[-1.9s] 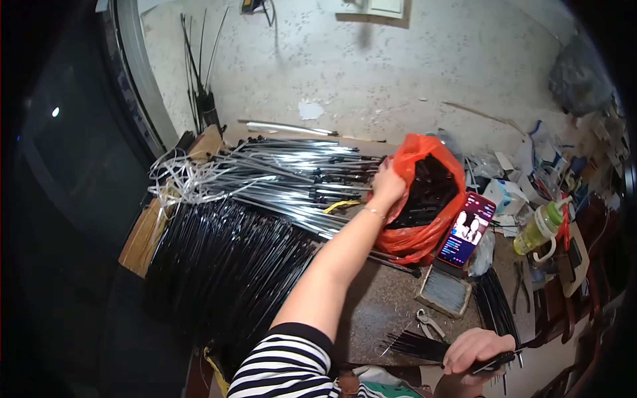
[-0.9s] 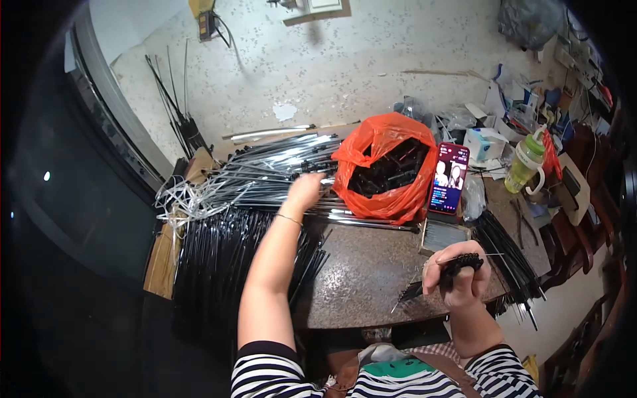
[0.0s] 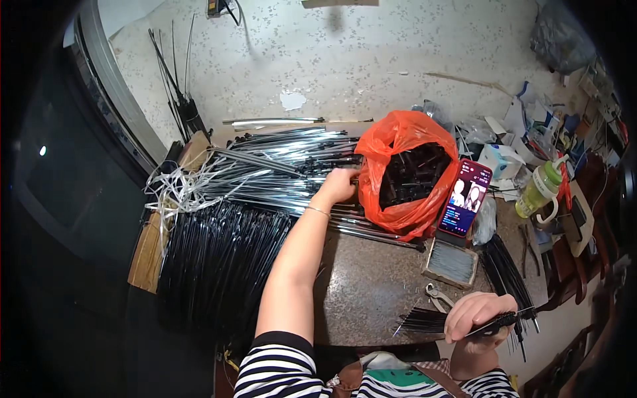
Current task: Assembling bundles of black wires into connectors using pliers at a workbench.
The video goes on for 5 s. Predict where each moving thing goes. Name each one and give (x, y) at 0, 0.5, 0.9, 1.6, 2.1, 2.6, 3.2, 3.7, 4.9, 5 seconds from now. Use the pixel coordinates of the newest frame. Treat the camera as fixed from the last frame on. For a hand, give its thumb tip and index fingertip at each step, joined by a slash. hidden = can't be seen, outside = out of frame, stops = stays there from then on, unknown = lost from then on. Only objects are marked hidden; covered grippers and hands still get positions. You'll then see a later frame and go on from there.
wired bundle of black ribs: (453, 323) (454, 345) (489, 363) (531, 394) hidden outside outside hidden hidden hidden
metal shaft with black cap: (314, 177) (309, 167) (292, 195) hidden hidden outside outside hidden hidden hidden
left hand: (361, 188)/(365, 181) (352, 175)/(371, 152) (345, 214)/(360, 201) unknown
right hand: (504, 342)/(482, 328) (505, 363)/(480, 340) (525, 373)/(503, 347) (553, 385)/(550, 361) unknown

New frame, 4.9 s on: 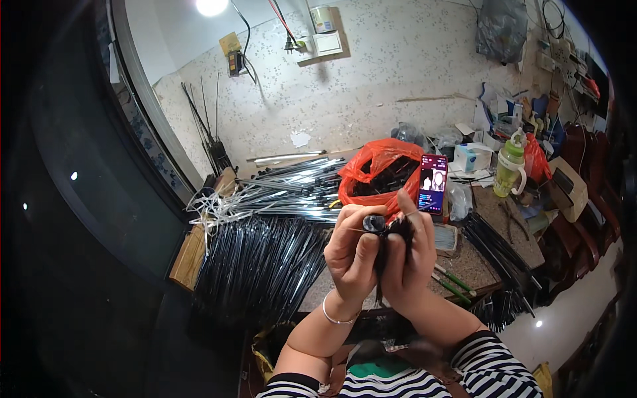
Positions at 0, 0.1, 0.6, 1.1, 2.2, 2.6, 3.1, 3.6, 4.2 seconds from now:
wired bundle of black ribs: (386, 254) (387, 256) (378, 257) (380, 251) (363, 294) (365, 309) (351, 299) (331, 299) (334, 284)
metal shaft with black cap: (376, 244) (377, 246) (374, 250) (375, 241) (359, 284) (362, 306) (349, 294) (330, 295) (331, 280)
green-handled pliers: (445, 278) (445, 278) (445, 278) (445, 278) (445, 278) (445, 278) (419, 286) (384, 300) (383, 283)
left hand: (383, 249)/(387, 220) (384, 252)/(387, 224) (365, 241)/(385, 220) (381, 239)/(370, 210) (388, 303)/(376, 286) (387, 310)/(373, 307) (380, 305)/(364, 303) (353, 299)/(343, 300) (360, 288)/(345, 283)
right hand: (397, 247)/(410, 206) (405, 243)/(414, 206) (394, 247)/(401, 206) (394, 233)/(391, 206) (374, 300)/(375, 291) (383, 323)/(383, 315) (434, 317)/(431, 298) (420, 328)/(414, 315) (420, 301)/(417, 282)

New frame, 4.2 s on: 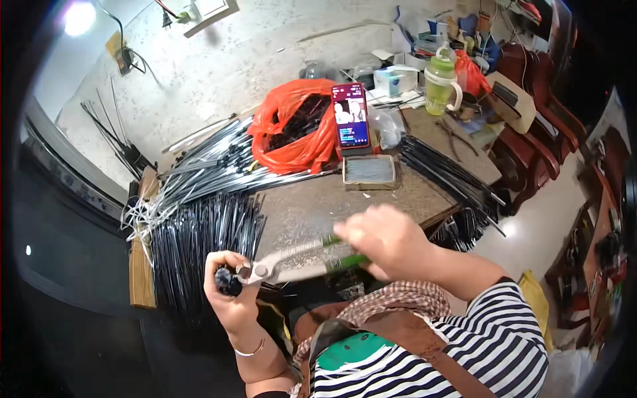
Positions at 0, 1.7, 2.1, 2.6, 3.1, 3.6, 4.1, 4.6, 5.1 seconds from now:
wired bundle of black ribs: (231, 283) (226, 336) (233, 321) (254, 288) (269, 243) (305, 238) (322, 201) (357, 177) (354, 168)
metal shaft with black cap: (226, 280) (222, 330) (230, 316) (252, 282) (273, 239) (315, 212) (332, 177) (379, 158) (376, 152)
green-handled pliers: (304, 259) (333, 291) (341, 288) (377, 216) (369, 204) stops
left hand: (267, 279)/(247, 277) (262, 337)/(238, 312) (269, 321)/(248, 303) (292, 289)/(278, 261) (200, 301)/(192, 231) (318, 244)/(304, 220) (305, 186)/(302, 164) (301, 142)/(304, 135) (277, 96)/(277, 88)
right hand: (359, 274)/(346, 253) (319, 346)/(310, 337) (324, 343)/(316, 336) (381, 247)/(393, 236) (361, 216)/(352, 204) (324, 253)/(314, 236) (343, 192)/(345, 170) (371, 184)/(371, 172) (363, 176)/(369, 168)

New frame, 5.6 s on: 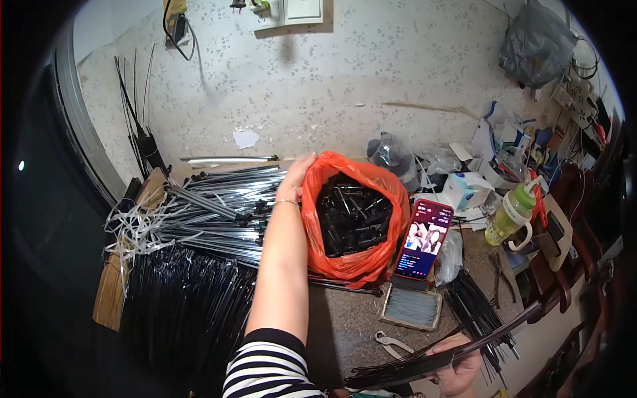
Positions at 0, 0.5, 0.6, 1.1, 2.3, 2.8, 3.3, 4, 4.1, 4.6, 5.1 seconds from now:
red plastic bag of black parts: (353, 219) (362, 219) (355, 220) (346, 231) stops
wired bundle of black ribs: (418, 364) (410, 365) (408, 370) outside hidden hidden outside outside outside hidden outside
metal shaft with black cap: (453, 353) (446, 355) (443, 360) outside outside hidden outside outside outside outside outside
black plastic sleeve connector: hidden hidden hidden (349, 243) hidden outside outside outside outside outside outside
left hand: (328, 169)/(335, 174) (339, 192)/(334, 178) (334, 209)/(327, 197) (355, 268)/(354, 259) unknown
right hand: (438, 390)/(442, 374) (433, 373)/(438, 359) (428, 380)/(432, 364) outside outside outside outside outside outside unknown

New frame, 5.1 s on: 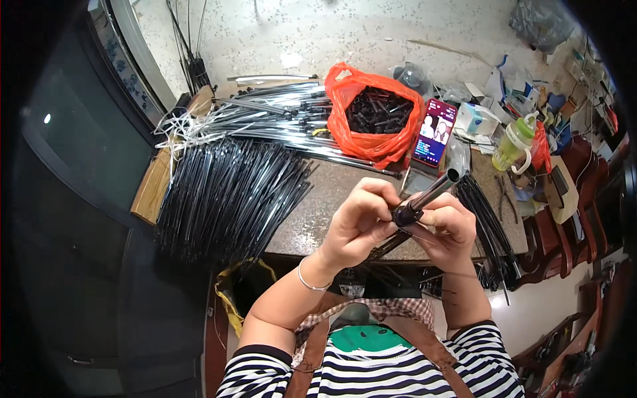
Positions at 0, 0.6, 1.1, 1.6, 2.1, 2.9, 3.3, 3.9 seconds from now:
wired bundle of black ribs: (394, 237) (430, 214) (429, 213) (421, 207) (414, 210) (404, 222) (358, 204) (330, 258)
metal shaft with black cap: (410, 211) (424, 177) (418, 185) (407, 176) (399, 184) (409, 212) (332, 191) (322, 228)
green-handled pliers: (426, 232) (426, 232) (426, 232) (426, 232) (426, 232) (426, 232) (426, 232) (392, 247)
black plastic sleeve connector: (405, 214) (426, 180) (422, 190) (412, 182) (402, 189) (400, 211) (334, 193) (323, 229)
left hand: (406, 238)/(405, 217) (417, 208)/(418, 184) (427, 219)/(427, 189) (428, 207)/(418, 185) (421, 211)/(415, 194) (416, 213)/(410, 176) (375, 201)/(373, 187) (372, 287)/(362, 190)
right hand: (417, 237)/(430, 226) (441, 215)/(448, 205) (434, 221)/(442, 212) (434, 209)/(434, 199) (427, 208)/(432, 203) (424, 238)/(432, 221) (447, 262)/(455, 231) (436, 314)/(443, 300)

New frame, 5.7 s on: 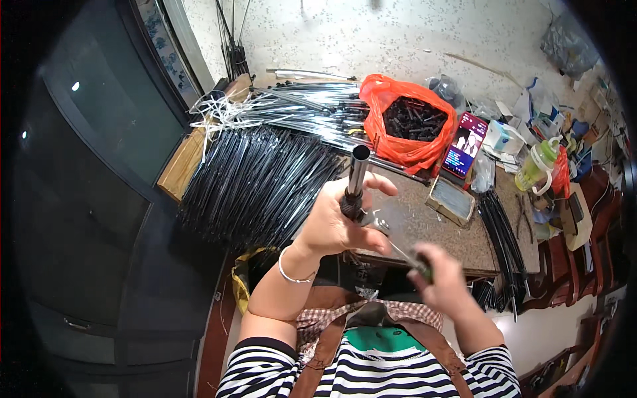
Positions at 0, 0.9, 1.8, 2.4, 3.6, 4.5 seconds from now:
wired bundle of black ribs: (353, 227) (365, 237) (402, 232) (510, 227) (508, 232) (508, 232)
metal shaft with black cap: (352, 199) (355, 218) (422, 264) (515, 239) (510, 251) (510, 251)
green-handled pliers: (403, 251) (398, 258) (429, 221) stops
black plastic sleeve connector: (351, 205) (364, 216) (483, 276) hidden hidden hidden
small bunch of loose black ribs: hidden hidden hidden (366, 179) (321, 184) (373, 172)
left hand: (400, 264)/(398, 200) (419, 236)/(408, 211) (501, 274)/(502, 240) (401, 246)/(401, 245) (330, 207)/(324, 195) (353, 189)/(353, 181)
right hand: (418, 282)/(425, 257) (408, 289)/(410, 277) (460, 238)/(459, 227) (530, 229)/(540, 211) (411, 240)/(417, 225) (447, 237)/(449, 222)

